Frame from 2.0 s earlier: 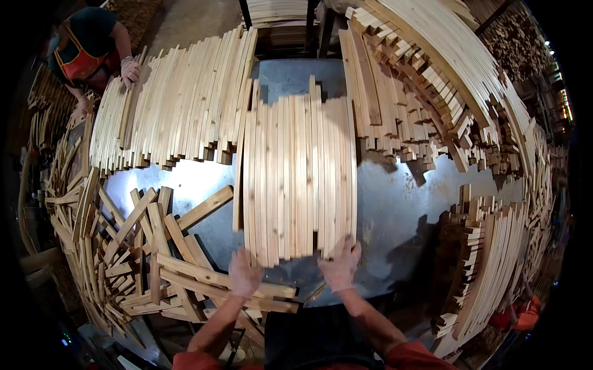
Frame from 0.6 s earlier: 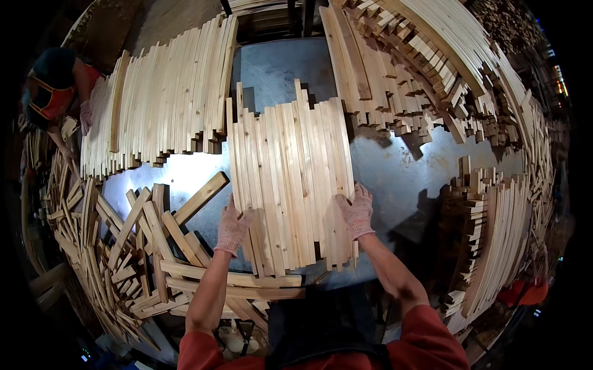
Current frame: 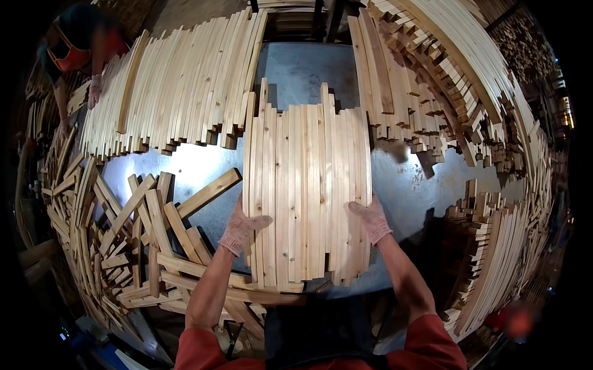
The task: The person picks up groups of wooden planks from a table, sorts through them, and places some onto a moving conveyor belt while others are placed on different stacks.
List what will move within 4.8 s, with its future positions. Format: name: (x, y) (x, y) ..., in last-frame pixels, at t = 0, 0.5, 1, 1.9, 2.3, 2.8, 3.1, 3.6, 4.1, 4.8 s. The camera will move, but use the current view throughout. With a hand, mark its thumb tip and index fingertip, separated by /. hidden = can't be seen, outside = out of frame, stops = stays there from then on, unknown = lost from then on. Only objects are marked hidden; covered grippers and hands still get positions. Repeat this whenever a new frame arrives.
bundle of pale wooden planks: (308, 192) (296, 303) outside hidden outside hidden hidden outside hidden hidden
left hand: (269, 217)/(252, 192) (287, 277)/(257, 238) outside/(223, 357) outside outside outside outside stops
right hand: (349, 204)/(361, 188) (373, 237)/(377, 220) (336, 307)/(328, 274) outside outside outside outside outside outside outside

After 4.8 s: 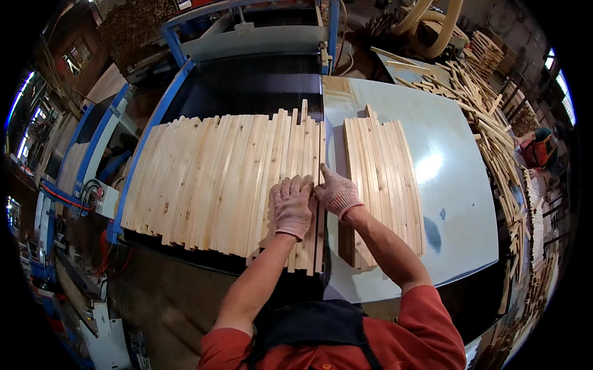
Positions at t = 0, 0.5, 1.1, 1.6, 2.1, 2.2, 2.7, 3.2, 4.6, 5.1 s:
bundle of pale wooden planks: (298, 185) (260, 193) (187, 124) (187, 124) (187, 124) (187, 124) (187, 124) (187, 124) hidden hidden
left hand: (310, 199)/(307, 183) (306, 220)/(306, 199) (114, 204)/(99, 196) (111, 205)/(98, 196) (205, 281)/(210, 282) (214, 286)/(217, 287) (221, 316)/(221, 310) (229, 318)/(227, 313) (232, 319)/(229, 317) (196, 284)/(206, 288)
right hand: (318, 187)/(325, 169) (329, 190)/(342, 169) (358, 199)/(364, 176) (346, 195)/(363, 174) (261, 202)/(275, 182) (242, 209)/(255, 187) (120, 348)/(75, 314) (130, 367)/(87, 333) (147, 330)/(114, 300) (388, 195)/(407, 178)

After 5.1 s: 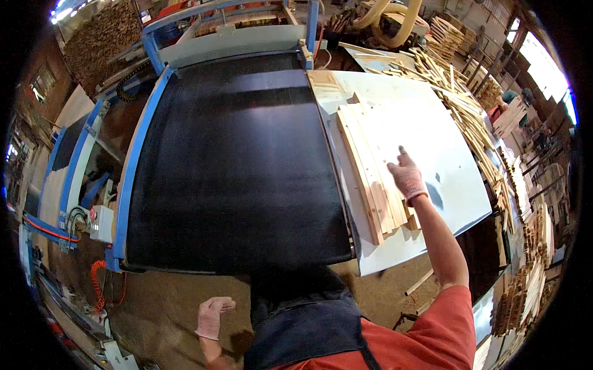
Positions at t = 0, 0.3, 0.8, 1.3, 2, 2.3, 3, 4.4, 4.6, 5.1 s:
narrow bundle of wooden planks: (378, 168) (375, 164) (360, 161) (232, 176) (156, 187) stops
bundle of evenly cut wooden planks: hidden hidden hidden hidden hidden (468, 362) (468, 362) (476, 355) (479, 355) (487, 348)
left hand: (218, 298)/(229, 301) (290, 257)/(295, 248) (355, 210)/(337, 186) (218, 224)/(201, 205) (153, 216)/(140, 207) (201, 230)/(205, 225) (379, 318)/(379, 312) (455, 337)/(454, 332) (459, 341)/(462, 334) (471, 325)/(475, 317)
right hand: (389, 163)/(400, 147) (408, 162)/(412, 159) (387, 160)/(395, 170) (262, 186)/(277, 191) (171, 223)/(174, 212) (251, 298)/(248, 288) (351, 345)/(350, 346) outside outside (456, 365)/(454, 369)

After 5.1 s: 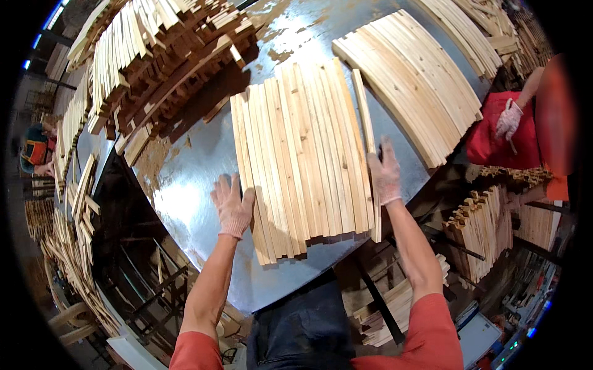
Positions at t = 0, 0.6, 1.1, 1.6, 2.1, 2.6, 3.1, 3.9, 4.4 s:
bundle of evenly cut wooden planks: (304, 159) (287, 203) (225, 303) outside outside outside outside outside outside
left hand: (252, 191)/(233, 175) (264, 231)/(258, 218) (251, 293)/(244, 277) outside/(175, 368) outside outside outside outside outside
right hand: (370, 157)/(384, 139) (352, 207)/(360, 192) (335, 250)/(335, 227) (168, 345)/(159, 326) outside outside outside outside outside

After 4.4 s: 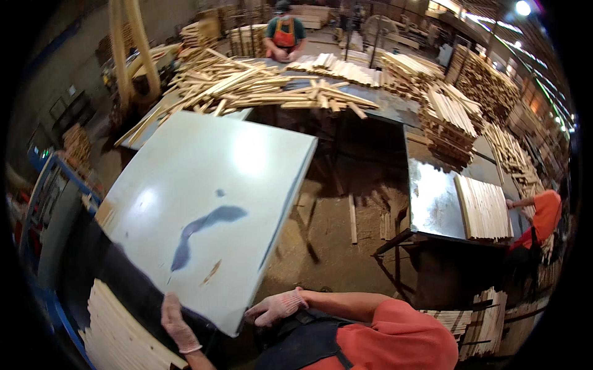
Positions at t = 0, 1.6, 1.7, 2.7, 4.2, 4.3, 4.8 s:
handful of flat wooden slats: hidden (349, 98) (349, 98) (337, 97) stops
left hand: (173, 302)/(171, 293) (327, 119)/(327, 120) (325, 120)/(324, 123) (307, 102)/(304, 106) (331, 106)/(331, 111) (330, 107)/(333, 113) (317, 105)/(321, 113)
right hand: (257, 325)/(246, 317) (369, 131)/(370, 133) (367, 127)/(370, 128) (361, 108)/(358, 99) (347, 108)/(351, 103) (348, 109)/(350, 104) (352, 104)/(350, 100)

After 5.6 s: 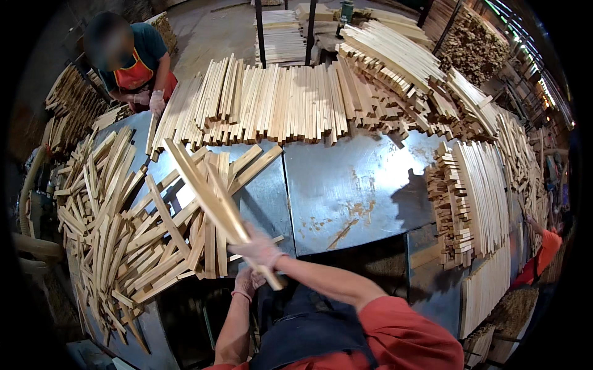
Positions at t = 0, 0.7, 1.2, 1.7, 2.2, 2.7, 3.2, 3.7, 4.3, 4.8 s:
wide bundle of pale wooden planks: (292, 102) (292, 102) (292, 102) (299, 104) (291, 106) (299, 109) (300, 131) (306, 168) stops
handful of flat wooden slats: (218, 205) (176, 201) stops
pair of wooden slats: (248, 166) (248, 166) (247, 162) (210, 149) (216, 151) stops
left hand: (251, 262)/(256, 265) (283, 170)/(277, 175) (255, 173)/(248, 169) (216, 156)/(207, 153) (254, 146)/(242, 141) (261, 154)/(249, 146) (260, 187)/(253, 181) (272, 240)/(253, 231) (263, 187)/(250, 183) (270, 188)/(262, 187)
right hand: (234, 251)/(244, 222) (342, 156)/(350, 150) (338, 138)/(351, 133) (338, 138)/(351, 133) (338, 138)/(351, 132) (339, 129)/(351, 128) (342, 152)/(354, 153) (363, 193)/(368, 188) (350, 175)/(357, 166) (350, 174)/(355, 167)

